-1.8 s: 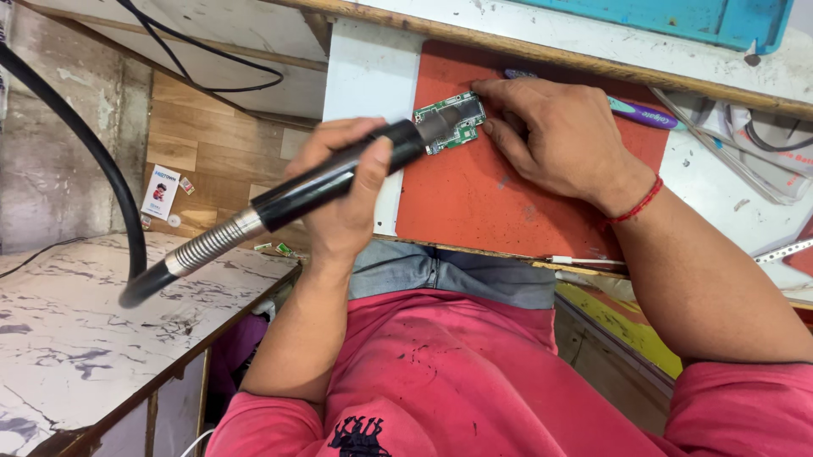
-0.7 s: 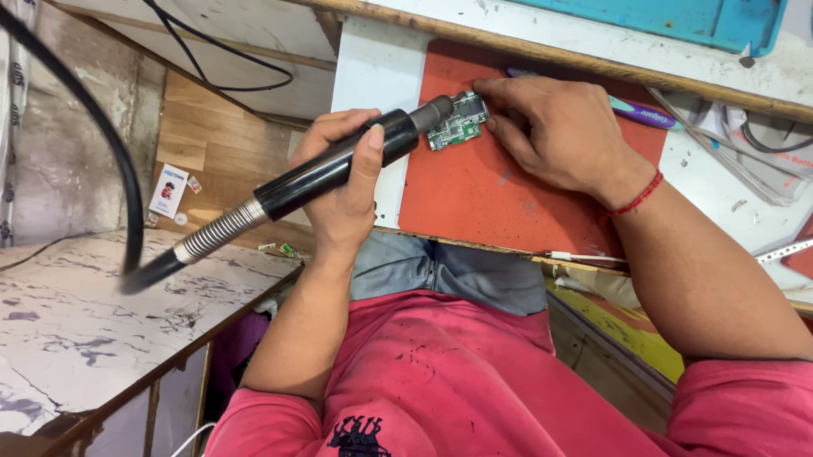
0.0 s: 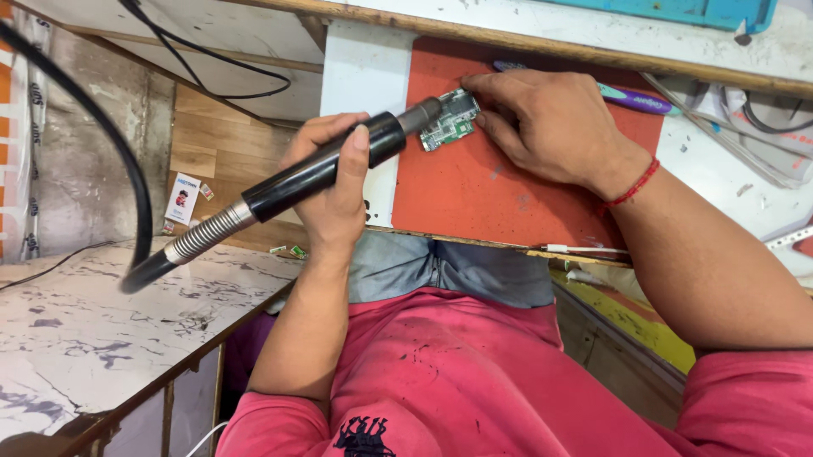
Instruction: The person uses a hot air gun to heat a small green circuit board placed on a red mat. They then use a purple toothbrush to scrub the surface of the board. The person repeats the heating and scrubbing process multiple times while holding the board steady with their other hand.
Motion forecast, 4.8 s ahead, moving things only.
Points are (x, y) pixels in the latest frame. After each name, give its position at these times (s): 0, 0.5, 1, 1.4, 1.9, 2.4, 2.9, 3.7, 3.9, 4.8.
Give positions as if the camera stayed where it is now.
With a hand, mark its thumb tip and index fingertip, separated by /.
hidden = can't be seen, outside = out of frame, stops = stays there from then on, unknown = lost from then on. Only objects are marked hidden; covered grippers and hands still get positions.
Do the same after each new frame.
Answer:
left hand: (368, 138)/(360, 126) (359, 136)/(352, 125) (369, 136)/(360, 124) (368, 135)/(356, 122) (367, 136)/(358, 120) (366, 139)/(357, 124) (372, 139)/(357, 123) (359, 137)/(347, 120) (348, 138)/(336, 115) (361, 138)/(354, 122)

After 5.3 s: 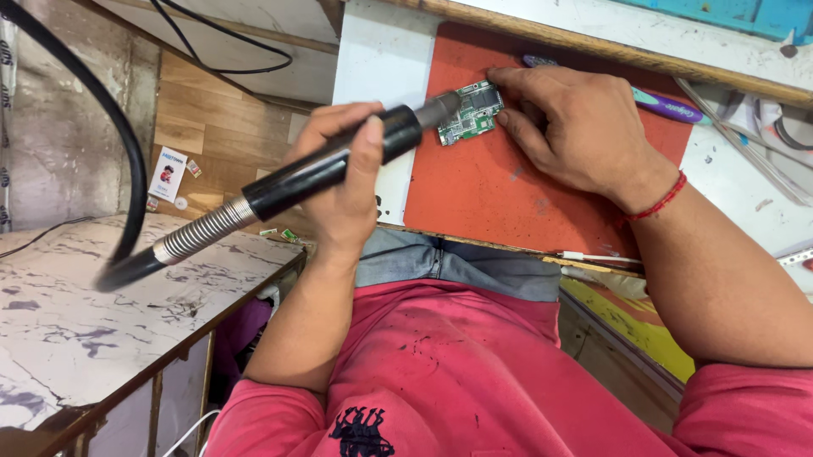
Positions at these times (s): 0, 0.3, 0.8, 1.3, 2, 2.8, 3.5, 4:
left hand: (380, 132)/(370, 116) (390, 134)/(380, 119) (390, 134)/(380, 116) (382, 135)/(375, 117) (379, 129)/(375, 123) (383, 136)/(376, 128) (383, 133)/(376, 121) (389, 135)/(385, 127)

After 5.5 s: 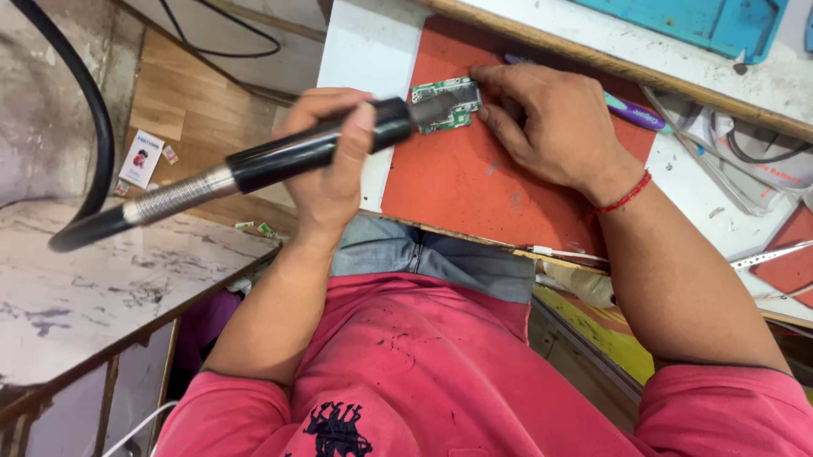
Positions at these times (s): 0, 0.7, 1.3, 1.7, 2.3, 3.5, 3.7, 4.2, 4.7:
black hot air gun: (318, 147) (312, 147) (327, 155) (319, 151) (317, 161) (321, 168) (316, 169) (311, 164) (313, 160)
left hand: (364, 112)/(357, 102) (361, 110)/(352, 99) (375, 118)/(365, 106) (362, 115)/(353, 102) (360, 118)/(350, 104) (367, 129)/(358, 99) (359, 136)/(358, 112) (352, 121)/(348, 113) (358, 121)/(354, 111)

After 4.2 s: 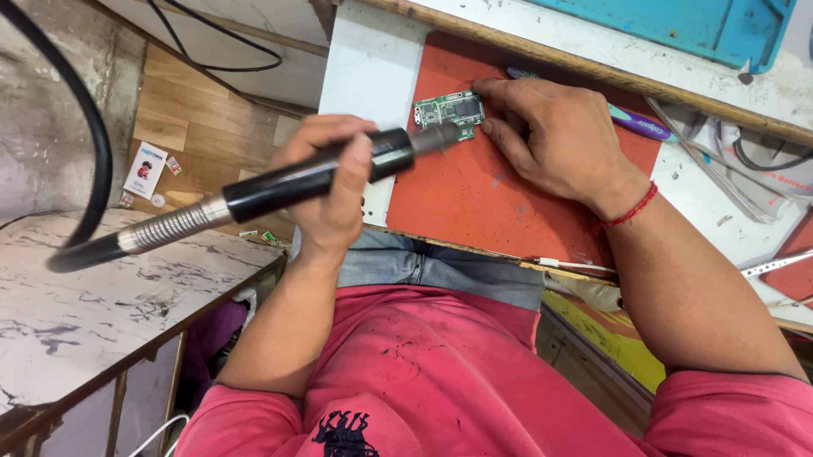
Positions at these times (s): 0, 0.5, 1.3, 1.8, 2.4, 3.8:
left hand: (355, 133)/(351, 125) (361, 133)/(356, 123) (364, 134)/(354, 122) (375, 139)/(367, 128) (357, 132)/(351, 124) (356, 130)/(351, 119)

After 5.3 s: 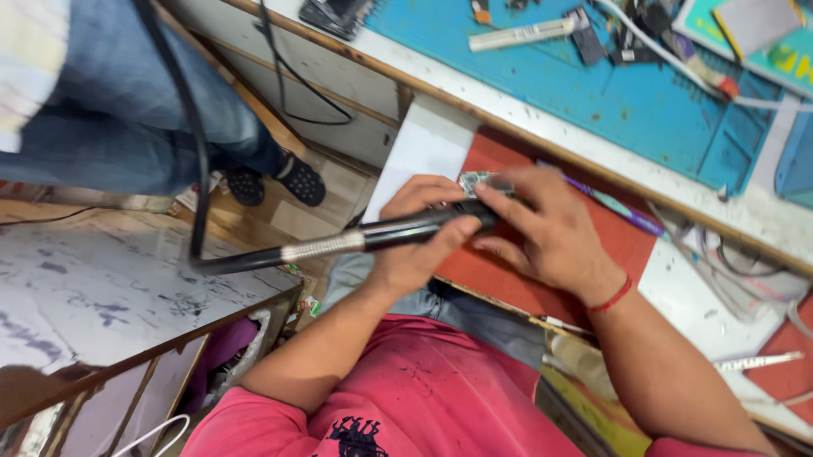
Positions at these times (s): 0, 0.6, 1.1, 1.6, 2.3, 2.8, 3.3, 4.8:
black hot air gun: (419, 227) (318, 80) outside outside outside outside stops
small green circuit board: (480, 184) (480, 184) (480, 184) (480, 184) (480, 184) (480, 184) (480, 184) (494, 198)
purple toothbrush: (606, 201) (606, 201) (606, 201) (606, 201) (606, 201) (606, 201) (606, 201) (534, 236)
left hand: (466, 227)/(456, 202) (276, 92)/(291, 71) outside outside (605, 351)/(595, 338) (355, 203)/(343, 189) (385, 226)/(373, 198) (484, 233)/(477, 189)
right hand: (477, 245)/(479, 191) (545, 220)/(611, 186) (521, 241)/(571, 198) (524, 230)/(569, 187) (684, 286)/(729, 263) (674, 283)/(710, 259) (680, 284)/(705, 258) (536, 274)/(524, 230)

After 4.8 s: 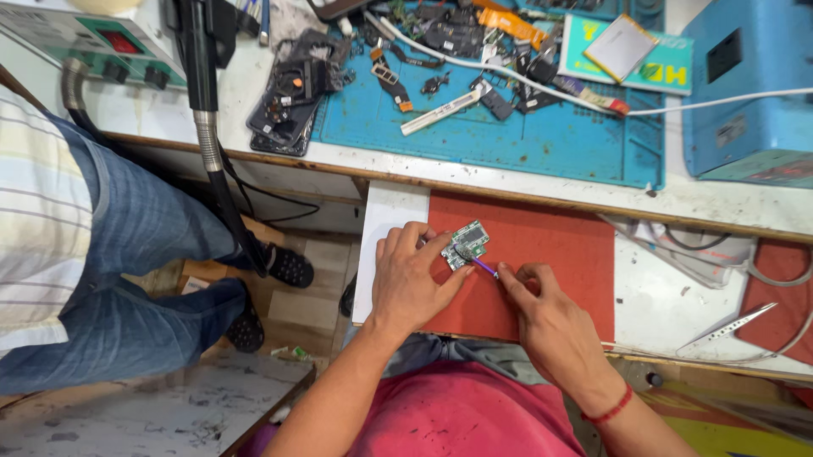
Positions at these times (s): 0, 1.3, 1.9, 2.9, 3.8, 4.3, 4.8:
small green circuit board: (464, 245) (485, 259) (469, 251) (472, 242) (466, 241) (468, 239) (469, 246)
purple toothbrush: (498, 274) (528, 262) (486, 253) (478, 273) (503, 245) (500, 242) (494, 262)
left hand: (466, 274)/(449, 238) (473, 285)/(452, 255) (468, 280)/(445, 246) (464, 274)/(447, 239) (465, 277)/(445, 233) (462, 274)/(449, 242) (461, 278)/(450, 241)
right hand: (523, 299)/(501, 262) (556, 290)/(525, 253) (524, 298)/(490, 253) (514, 314)/(476, 269) (531, 302)/(506, 255) (533, 307)/(506, 255) (529, 311)/(494, 263)

